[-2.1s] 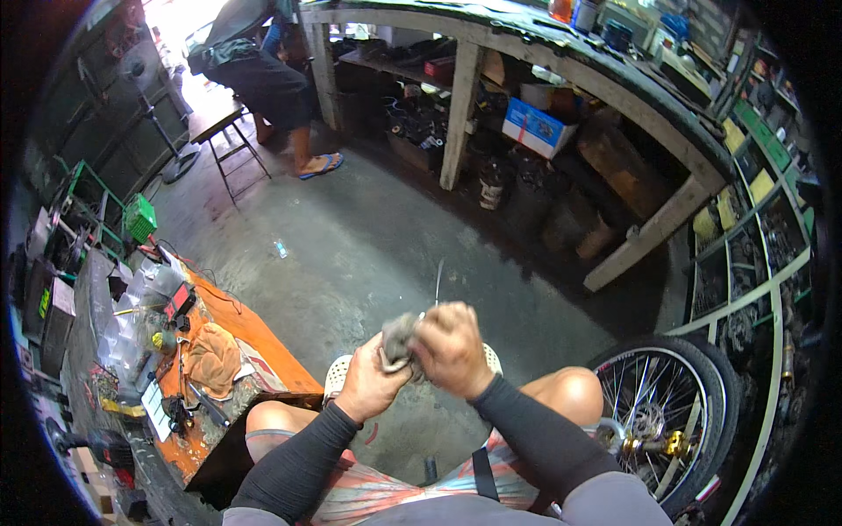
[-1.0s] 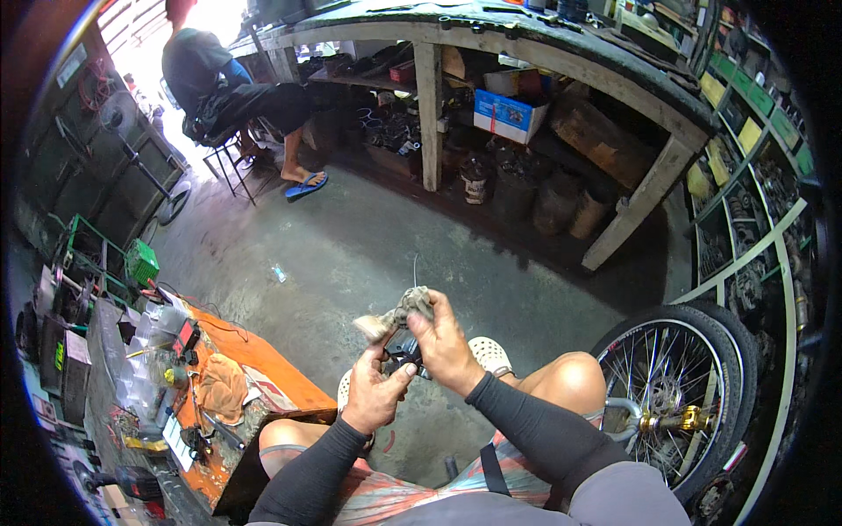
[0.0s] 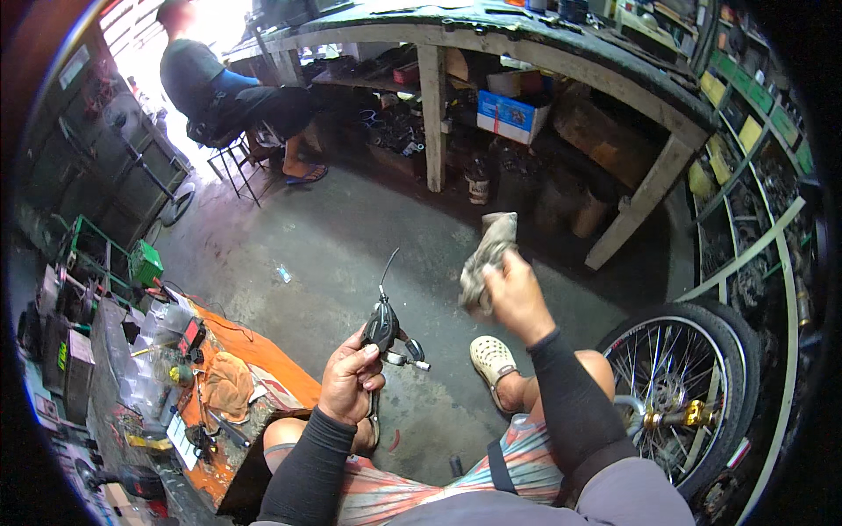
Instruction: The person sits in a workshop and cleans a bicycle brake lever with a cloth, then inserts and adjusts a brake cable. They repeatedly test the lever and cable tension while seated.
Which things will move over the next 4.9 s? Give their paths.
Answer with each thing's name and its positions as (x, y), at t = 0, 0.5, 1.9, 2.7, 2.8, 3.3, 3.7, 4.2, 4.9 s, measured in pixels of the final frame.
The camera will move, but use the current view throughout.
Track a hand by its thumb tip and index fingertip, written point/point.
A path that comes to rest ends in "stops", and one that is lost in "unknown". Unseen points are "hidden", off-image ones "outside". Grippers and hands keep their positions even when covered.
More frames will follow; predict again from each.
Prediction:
black bicycle brake and shift lever: (383, 327) (364, 321) (371, 340) (360, 341) (358, 340) (402, 360) (365, 345) (387, 340) (391, 354)
dirty grey cloth: (485, 263) (464, 292) (436, 331) (410, 352) (414, 337) (424, 345) (462, 329) (413, 323) (411, 359)
small silver-tipped metal pin: (418, 364) (410, 332) (416, 305) (408, 324) (407, 313) (401, 309) (396, 305) hidden hidden
left hand: (376, 349)/(383, 322) (358, 335)/(360, 324) (392, 349)/(361, 319) (382, 352)/(365, 326) (379, 349)/(347, 315) (402, 370)/(396, 345) (381, 353)/(352, 331) (420, 363)/(397, 329) (408, 372)/(403, 335)
right hand: (490, 267)/(487, 266) (471, 270)/(476, 253) (427, 319)/(432, 318) (418, 369)/(395, 341) (423, 360)/(403, 343) (405, 333)/(410, 305) (452, 307)/(453, 284) (401, 352)/(390, 322) (416, 359)/(415, 350)

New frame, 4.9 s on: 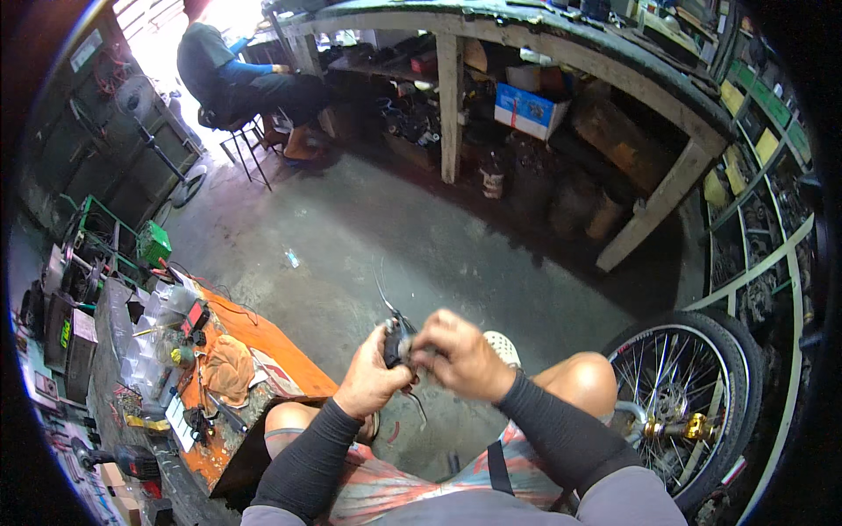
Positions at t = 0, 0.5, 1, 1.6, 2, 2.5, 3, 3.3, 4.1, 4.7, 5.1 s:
black bicycle brake and shift lever: (395, 343) (414, 355) (417, 362) (409, 355) (395, 337) (396, 327) (414, 336) (395, 335) (401, 341) (404, 344) (414, 346)
dirty grey cloth: (414, 350) (455, 297) (441, 334) (458, 309) (488, 280) (427, 314) (440, 317) (441, 280) (426, 314) (468, 276) (447, 284)
small silver-tipped metal pin: hidden (463, 387) (465, 395) (453, 390) (438, 307) (389, 277) (375, 304) (361, 309) (374, 310) (376, 312) (394, 318)
left hand: (411, 362)/(408, 324) (420, 386)/(428, 334) (422, 388)/(429, 341) (407, 385)/(422, 320) (379, 327)/(394, 322) (379, 329)/(386, 313) (411, 343)/(399, 319) (413, 341)/(406, 323) (410, 349)/(406, 333) (404, 352)/(409, 337) (411, 352)/(421, 346)
right hand: (420, 350)/(420, 340) (454, 299)/(456, 293) (433, 334)/(437, 324) (457, 290)/(453, 285) (496, 261)/(489, 258) (427, 309)/(418, 300) (437, 299)/(427, 296) (442, 317)/(430, 303) (446, 299)/(440, 298) (472, 275)/(459, 271) (447, 274)/(444, 286)

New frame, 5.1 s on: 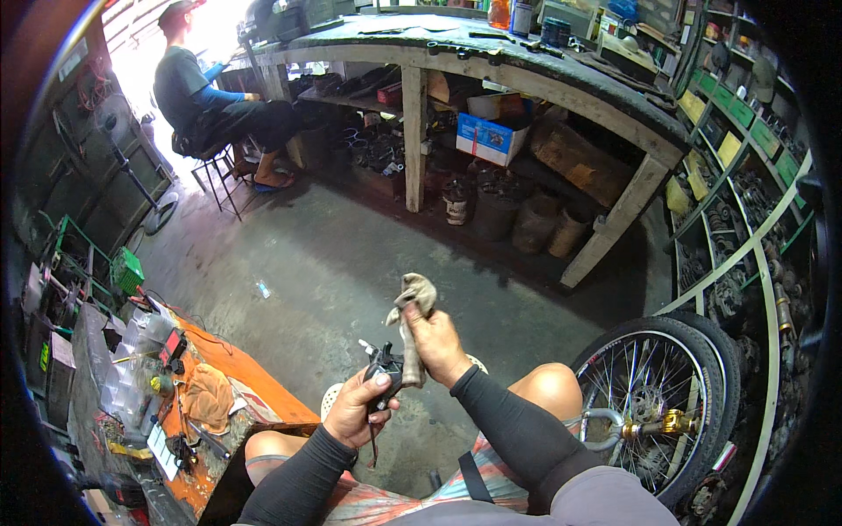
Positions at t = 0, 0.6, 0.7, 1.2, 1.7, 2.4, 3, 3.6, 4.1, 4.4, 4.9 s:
black bicycle brake and shift lever: (385, 371) (389, 376) (390, 376) (385, 345) (371, 341) (407, 333) (381, 359) (383, 372) (374, 379) (381, 377) (380, 383)
dirty grey cloth: (413, 312) (415, 316) (420, 320) (401, 354) (339, 415) (329, 351) (325, 360) (344, 351) (317, 352) (315, 355) (320, 368)
small silver-tipped metal pin: (364, 346) (367, 347) (365, 345) (345, 331) (336, 316) (445, 296) (403, 320) (399, 329) (391, 328) (393, 324) (383, 331)
left hand: (383, 377)/(392, 371) (390, 384)/(395, 371) (394, 382)/(395, 367) (390, 364)/(378, 340) (354, 352)/(387, 338) (348, 350)/(344, 334) (346, 338)/(341, 332) (358, 350)/(361, 331) (328, 344)/(336, 334) (339, 350)/(333, 321) (330, 348)/(334, 334)
right hand: (413, 302)/(410, 314) (402, 321)/(391, 329) (414, 311)/(401, 325) (430, 347)/(420, 329) (379, 364)/(369, 339) (432, 326)/(394, 323) (397, 388)/(367, 365) (389, 394)/(366, 379) (378, 378)/(365, 381) (381, 363)/(374, 374) (376, 380)/(373, 387)

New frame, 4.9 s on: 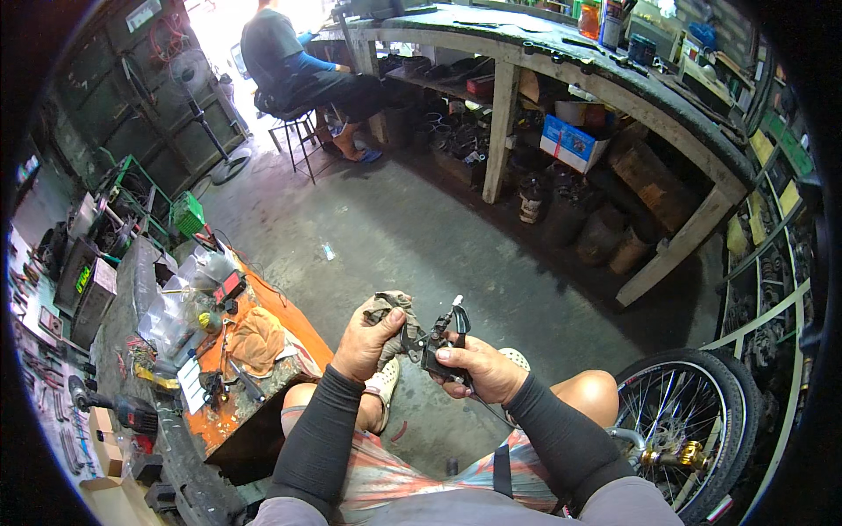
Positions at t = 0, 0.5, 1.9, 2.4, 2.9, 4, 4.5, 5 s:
black bicycle brake and shift lever: (442, 352) (449, 340) (489, 294) (448, 323) (424, 307) (429, 317) (412, 278) (411, 287)
dirty grey cloth: (396, 322) (403, 312) (248, 309) (219, 352) stops
small silver-tipped metal pin: (457, 302) (470, 295) hidden hidden hidden hidden (387, 259) (380, 271)
left hand: (401, 310)/(405, 299) (429, 349)/(395, 278) (270, 315)/(251, 291) (434, 341)/(433, 309) (417, 324)/(406, 277) (430, 335)/(415, 284) (416, 294)/(411, 279) (419, 305)/(402, 284)
right hand: (440, 348)/(433, 355) (455, 328)/(442, 344) (503, 287)/(473, 295) (469, 297)/(429, 323) (461, 315)/(455, 269) (454, 327)/(454, 305) (470, 273)/(487, 242) (445, 299)/(428, 251)

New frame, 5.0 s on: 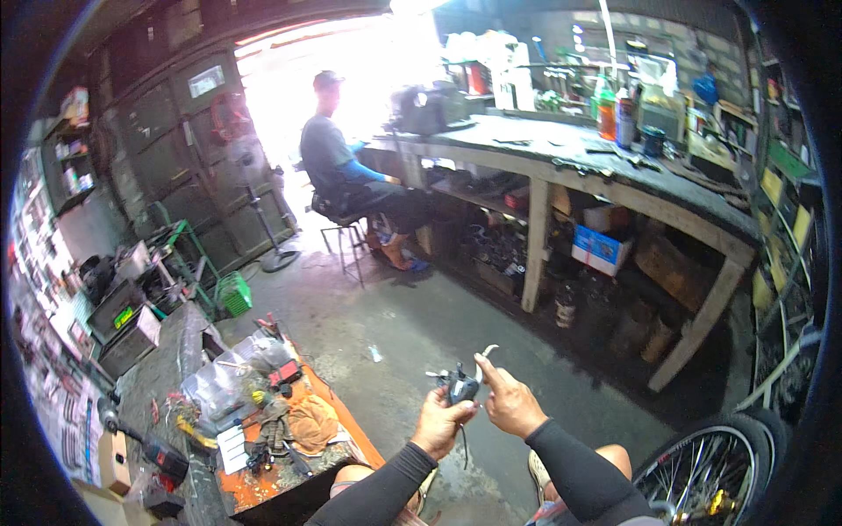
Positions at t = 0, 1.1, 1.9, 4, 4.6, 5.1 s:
black bicycle brake and shift lever: (460, 388) (496, 408) (501, 407) (495, 392) stops
small silver-tipped metal pin: (433, 373) hidden hidden (458, 402) (457, 391) (455, 399)
left hand: (467, 403)/(452, 385) (478, 449)/(472, 384) (485, 448)/(483, 387) (459, 405)/(455, 400) (456, 394)/(454, 395) (449, 392)/(455, 408)
right hand: (490, 397)/(478, 357) (508, 421)/(505, 400) (514, 420)/(512, 403) (489, 413)/(502, 392) (487, 410)/(505, 383) unknown

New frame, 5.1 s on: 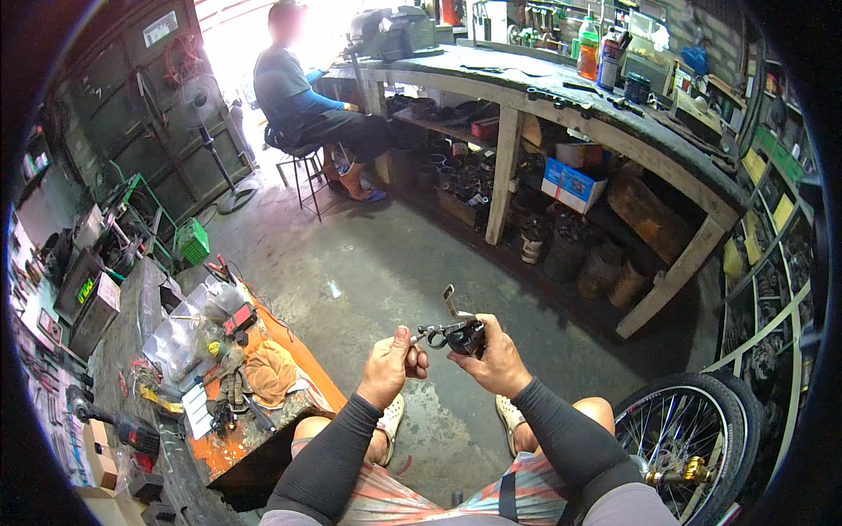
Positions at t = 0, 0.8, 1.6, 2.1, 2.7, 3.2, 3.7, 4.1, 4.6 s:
black bicycle brake and shift lever: (463, 332) (460, 337) (470, 325) (463, 325) (485, 311) (469, 320) (459, 330) (446, 353) (434, 374)
dirty grey cloth: (233, 377) (233, 377) (233, 377) (233, 377) (233, 377) (233, 377) (207, 339) (409, 358) (399, 385)
small silver-tipped metal pin: (416, 339) (415, 339) (390, 327) (397, 329) (193, 410) hidden hidden hidden hidden
left hand: (409, 331)/(416, 350) (405, 326)/(415, 354) (398, 328)/(392, 325) (399, 334)/(394, 328) (197, 412)/(192, 409) (228, 378)/(214, 366) (197, 357)/(194, 346) (420, 380)/(412, 353) (388, 371)/(392, 359)

